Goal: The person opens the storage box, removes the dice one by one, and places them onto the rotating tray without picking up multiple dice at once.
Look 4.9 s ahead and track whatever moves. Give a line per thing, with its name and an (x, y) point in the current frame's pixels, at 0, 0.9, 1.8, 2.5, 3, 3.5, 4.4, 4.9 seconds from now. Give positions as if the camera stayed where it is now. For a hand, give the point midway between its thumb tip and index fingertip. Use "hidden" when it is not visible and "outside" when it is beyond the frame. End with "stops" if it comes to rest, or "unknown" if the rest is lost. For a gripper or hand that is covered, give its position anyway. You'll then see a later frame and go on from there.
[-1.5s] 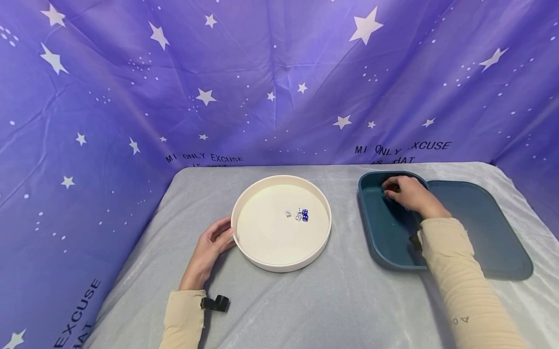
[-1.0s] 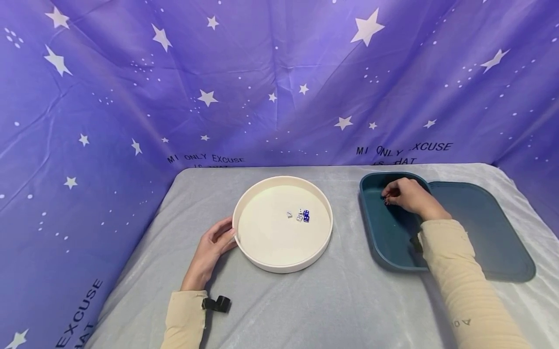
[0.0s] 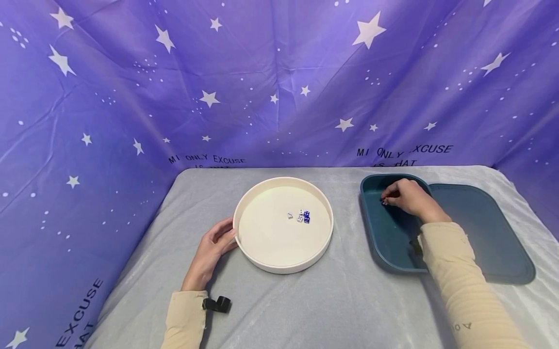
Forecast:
red die: (384, 203) (370, 190) (345, 193) (323, 202) (315, 212) (306, 220) (298, 227) (298, 227)
right hand: (390, 200) (374, 189) (348, 193) (324, 204) (313, 214) (306, 222) (314, 213) (329, 208)

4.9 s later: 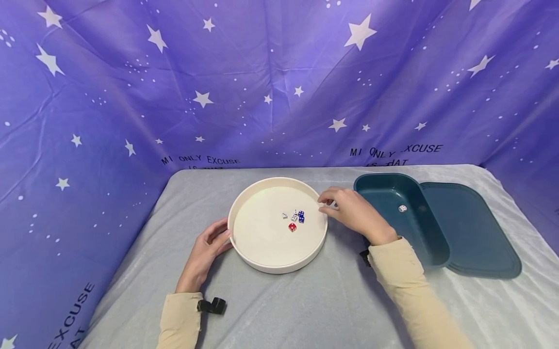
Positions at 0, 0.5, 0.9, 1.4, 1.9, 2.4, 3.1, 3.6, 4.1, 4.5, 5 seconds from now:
right hand: (323, 207) (334, 201) (349, 195) (367, 193) (383, 197) (390, 200) (396, 200) (398, 205) (398, 210) stops

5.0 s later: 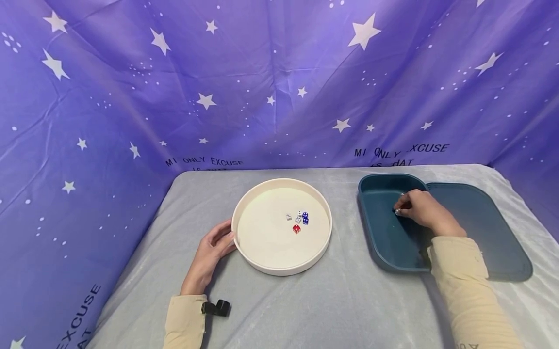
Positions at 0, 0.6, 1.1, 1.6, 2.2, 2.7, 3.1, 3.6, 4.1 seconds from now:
white die: (397, 211) (389, 202) (382, 197) (370, 196) (354, 197) (332, 206) (319, 214) (309, 222) (306, 226)
right hand: (401, 212) (394, 202) (386, 197) (373, 196) (356, 198) (335, 206) (321, 215) (312, 222) (308, 225)

